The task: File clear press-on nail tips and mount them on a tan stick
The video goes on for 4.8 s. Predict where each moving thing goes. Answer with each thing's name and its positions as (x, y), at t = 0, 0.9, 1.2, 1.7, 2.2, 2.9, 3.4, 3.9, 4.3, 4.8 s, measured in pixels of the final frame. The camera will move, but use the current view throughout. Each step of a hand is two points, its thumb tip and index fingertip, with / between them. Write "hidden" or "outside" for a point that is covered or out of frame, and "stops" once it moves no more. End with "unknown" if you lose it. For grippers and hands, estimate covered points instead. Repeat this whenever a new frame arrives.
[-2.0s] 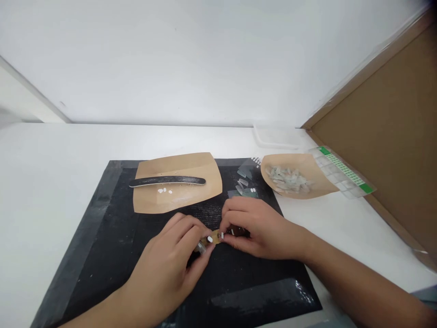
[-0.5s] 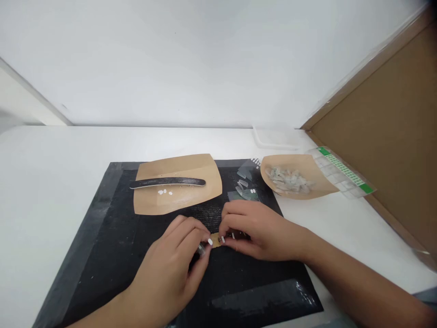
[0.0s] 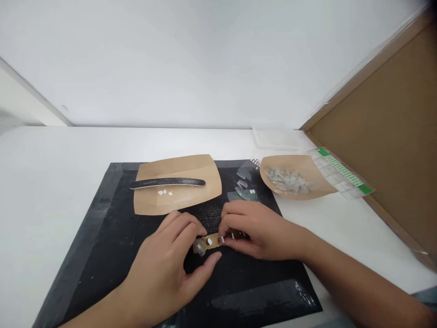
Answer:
left hand: (210, 249)/(207, 241) (204, 243)/(197, 244) (205, 244)/(198, 243) (208, 245)/(208, 246) (205, 242)/(209, 245) (204, 242)/(208, 246) (208, 248)/(207, 246) stops
right hand: (228, 240)/(225, 239) (229, 240)/(226, 239) (229, 240)/(226, 239) (228, 241)/(226, 239) (233, 245)/(230, 235) (240, 243)/(241, 234) (266, 171)/(261, 173) (253, 187)/(250, 188) (244, 199)/(247, 197) (245, 197)/(246, 201)

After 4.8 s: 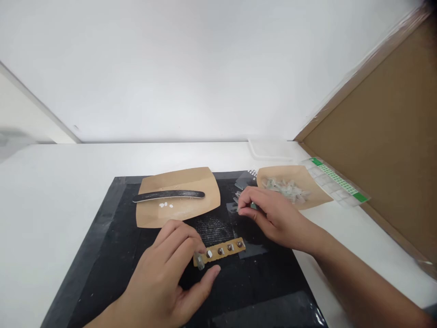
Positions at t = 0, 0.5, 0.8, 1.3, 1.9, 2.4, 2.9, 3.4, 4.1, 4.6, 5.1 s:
black curved nail file: (169, 194) (169, 194) (169, 194) (169, 194) (169, 194) (169, 194) (169, 194) (169, 194) (179, 206) stops
tan paper tray with white adhesive bits: (178, 200) (178, 200) (178, 200) (178, 200) (178, 200) (178, 200) (178, 200) (179, 199) (189, 212) (190, 221) (190, 221)
clear press-on nail tip: (238, 210) (230, 219) (229, 224) (228, 218) (228, 229) (228, 230) (228, 227) (230, 215) (232, 207) stops
left hand: (207, 262)/(206, 259) (203, 256)/(206, 259) (195, 245)/(207, 247) (180, 234)/(201, 215) (190, 241)/(206, 224) (192, 253)/(206, 232) (179, 241)/(190, 220) (176, 210)/(175, 197) (191, 234)/(194, 232) (176, 213)/(178, 201) (175, 210)/(178, 202)
right hand: (242, 207)/(243, 212) (233, 218)/(233, 215) (232, 224)/(235, 224) (232, 217)/(231, 217) (232, 230)/(232, 227) (230, 227)/(233, 230) (231, 225)/(233, 229) (236, 214)/(232, 214) (238, 206)/(234, 209) (235, 209)/(236, 214) (232, 208)/(234, 212)

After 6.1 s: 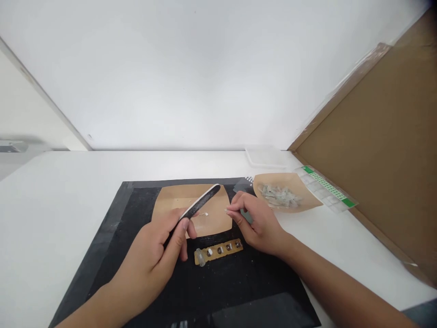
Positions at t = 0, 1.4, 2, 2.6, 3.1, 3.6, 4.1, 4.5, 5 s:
black curved nail file: (189, 213) (203, 233) (201, 232) (195, 232) (191, 225) stops
clear press-on nail tip: (227, 210) (225, 212) (218, 215) (211, 214) (206, 210) (201, 220) (201, 218) (202, 213) (199, 216)
left hand: (189, 222)/(190, 239) (209, 235)/(214, 239) (208, 230)/(210, 252) (203, 228)/(205, 251) (200, 223)/(200, 248) (198, 224)/(198, 248) stops
right hand: (230, 211)/(233, 214) (231, 212)/(230, 216) (224, 215)/(225, 223) (218, 211)/(223, 224) (212, 207)/(219, 221) (208, 210)/(217, 224) (210, 206)/(216, 221) stops

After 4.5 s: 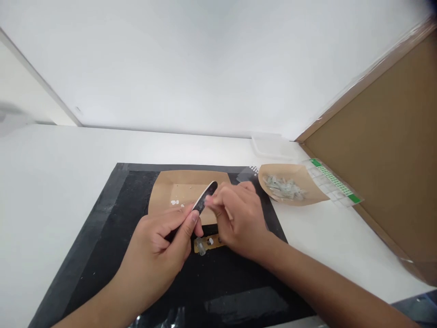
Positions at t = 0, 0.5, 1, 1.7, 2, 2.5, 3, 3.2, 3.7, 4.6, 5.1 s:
black curved nail file: (193, 213) (192, 213) (194, 211) (190, 209) (190, 207) (193, 208) (196, 209) (196, 209) (196, 209) (190, 204) (191, 203)
clear press-on nail tip: (206, 201) (202, 204) (205, 200) (203, 198) (206, 195) (211, 189) (211, 187) (209, 193) (210, 192) (218, 185) (213, 193)
left hand: (200, 213)/(199, 238) (199, 212)/(197, 238) (200, 212)/(198, 238) (197, 211)/(194, 236) (197, 212)/(194, 235) (199, 213)/(196, 237) (200, 213)/(198, 236) (198, 215)/(198, 237) (197, 215)/(202, 232) (190, 210)/(199, 189) (192, 210)/(198, 184)
right hand: (213, 193)/(221, 211) (212, 193)/(220, 208) (211, 193)/(219, 208) (212, 192)/(220, 208) (213, 191)/(220, 207) (214, 191)/(221, 206) (214, 191)/(220, 206) (214, 190)/(223, 205) (214, 192)/(220, 206) (217, 187)/(221, 188) (214, 199)/(220, 197)

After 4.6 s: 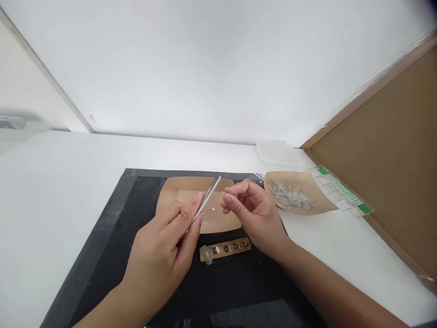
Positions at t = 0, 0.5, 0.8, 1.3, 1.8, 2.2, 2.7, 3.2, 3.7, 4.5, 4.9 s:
black curved nail file: (198, 212) (199, 211) (202, 219) (203, 219) (202, 222) (203, 221) (202, 223) (199, 220) (199, 223) (199, 222) (201, 219)
clear press-on nail tip: (225, 194) (221, 202) (219, 206) (217, 207) (214, 208) (214, 210) (214, 212) (209, 211) stops
left hand: (198, 219)/(207, 198) (200, 218)/(206, 192) (203, 223)/(213, 202) (204, 223)/(215, 208) (207, 222)/(215, 213) (207, 224)/(215, 210) (206, 224)/(213, 235) (202, 222)/(207, 240) (204, 223)/(200, 254) stops
right hand: (225, 196)/(228, 197) (222, 209)/(227, 207) (220, 220)/(223, 214) (221, 207)/(222, 205) (218, 210)/(219, 212) (219, 209)/(222, 208) (219, 212)/(223, 222) (218, 207)/(220, 224) (218, 206)/(222, 220) stops

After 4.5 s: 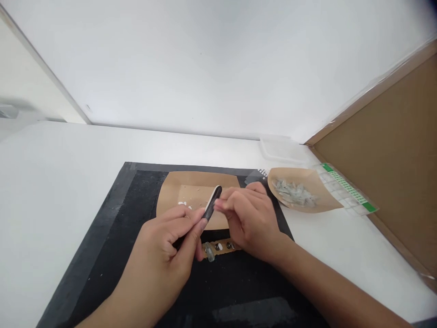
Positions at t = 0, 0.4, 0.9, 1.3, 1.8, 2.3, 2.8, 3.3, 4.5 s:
clear press-on nail tip: (214, 205) (214, 207) (214, 205) (209, 214) (209, 211) (215, 202) (217, 197) (216, 199) (212, 211)

